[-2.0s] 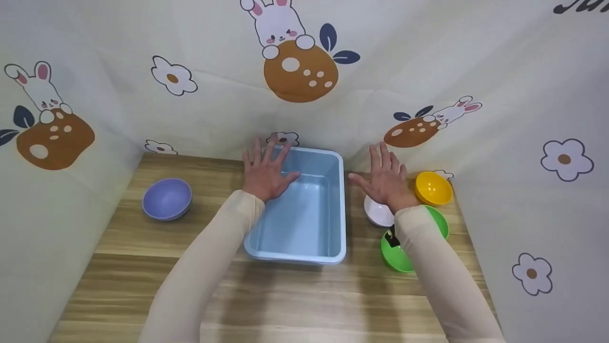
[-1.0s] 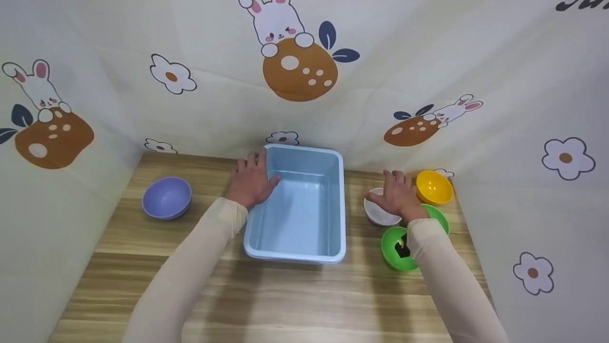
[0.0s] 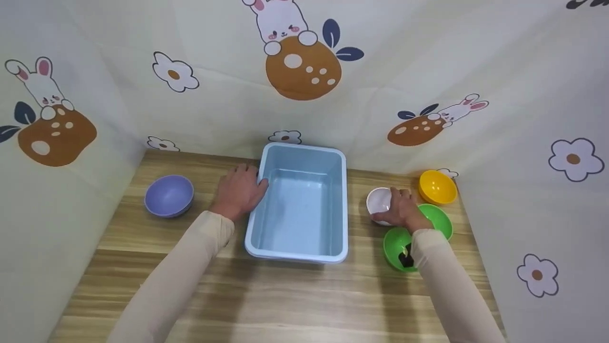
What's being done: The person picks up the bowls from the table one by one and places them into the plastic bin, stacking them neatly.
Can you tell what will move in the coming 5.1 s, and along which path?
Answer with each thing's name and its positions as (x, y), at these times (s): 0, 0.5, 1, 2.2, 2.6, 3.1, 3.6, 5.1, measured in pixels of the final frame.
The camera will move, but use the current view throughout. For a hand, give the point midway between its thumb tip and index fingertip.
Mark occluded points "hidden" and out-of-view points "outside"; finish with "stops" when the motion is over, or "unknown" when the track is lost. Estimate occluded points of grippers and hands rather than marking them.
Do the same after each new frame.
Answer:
white bowl: (383, 206) (383, 206) (381, 203) (375, 179) (370, 171) (365, 166) (349, 163) (308, 166)
left hand: (257, 178) (257, 188) (255, 192) (252, 193) (249, 192) (254, 193) stops
right hand: (378, 204) (378, 206) (376, 205) (370, 182) (364, 175) (359, 171) (344, 169) (304, 172)

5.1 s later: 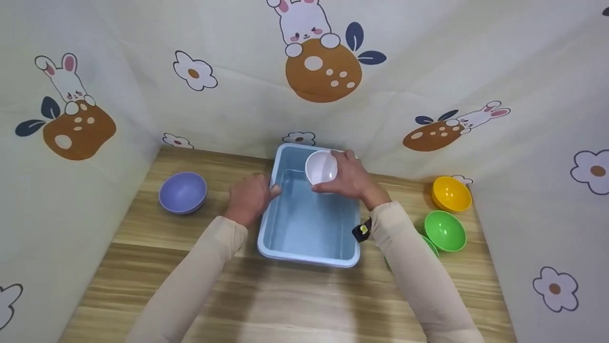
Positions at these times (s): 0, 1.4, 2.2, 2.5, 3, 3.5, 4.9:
white bowl: (323, 169) (313, 180) (311, 184) (309, 188) stops
right hand: (318, 174) (308, 181) (306, 185) (303, 189) (301, 190) (302, 191) (305, 173)

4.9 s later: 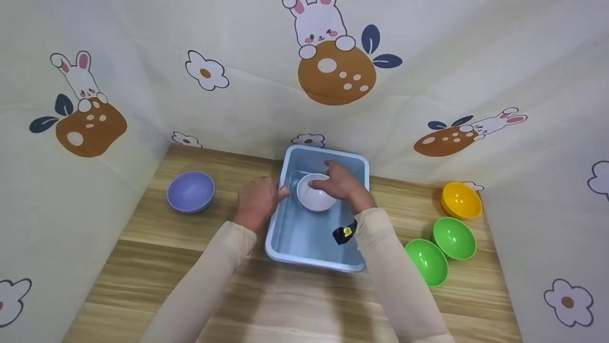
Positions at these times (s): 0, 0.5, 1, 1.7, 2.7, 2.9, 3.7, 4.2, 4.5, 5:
right hand: (313, 175) (326, 173) (352, 178) (392, 198) (415, 225) (417, 231) (418, 250) (417, 255) (414, 257) (409, 258)

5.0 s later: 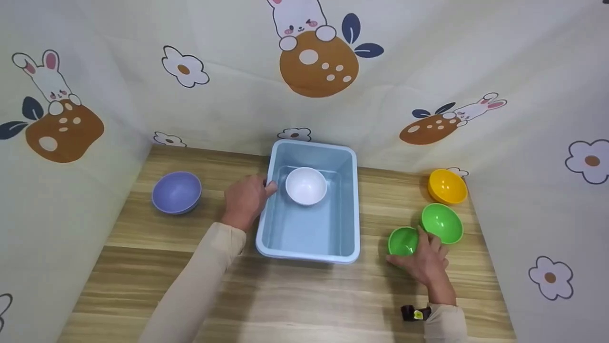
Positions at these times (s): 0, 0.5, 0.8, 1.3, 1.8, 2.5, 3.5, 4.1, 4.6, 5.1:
green bowl: (407, 246) (406, 245) (404, 245) (407, 240) (409, 233) (419, 205) (402, 181) (369, 174) (346, 173) (335, 173)
right hand: (399, 245) (398, 246) (398, 246) (400, 241) (400, 233) (410, 205) (393, 180) (358, 175) (337, 175) (325, 174)

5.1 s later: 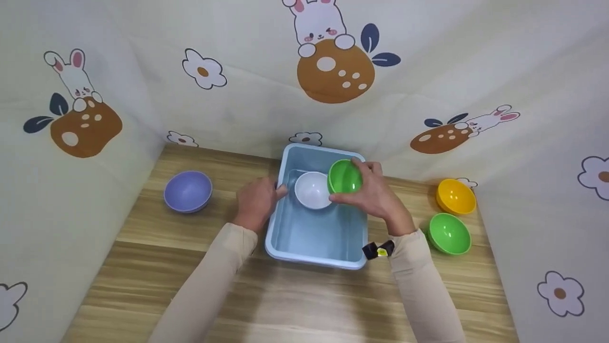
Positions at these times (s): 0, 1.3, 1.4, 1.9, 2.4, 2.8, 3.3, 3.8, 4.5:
green bowl: (346, 178) (324, 178) (322, 178) (319, 179) (315, 181) (315, 183) (315, 185) stops
right hand: (336, 179) (316, 179) (314, 179) (312, 180) (308, 181) (307, 183) stops

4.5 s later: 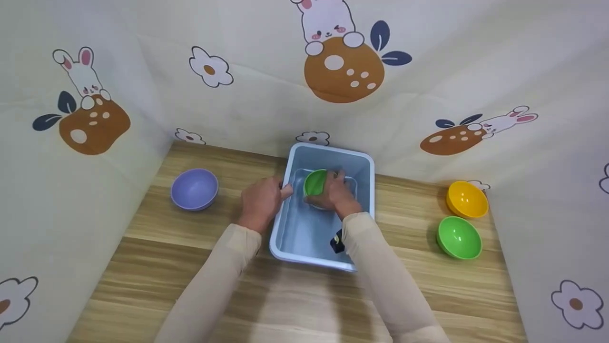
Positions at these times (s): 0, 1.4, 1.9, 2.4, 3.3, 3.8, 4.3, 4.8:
right hand: (315, 187) (321, 173) (334, 172) (350, 172) (387, 184) (410, 193) (425, 206) (446, 215)

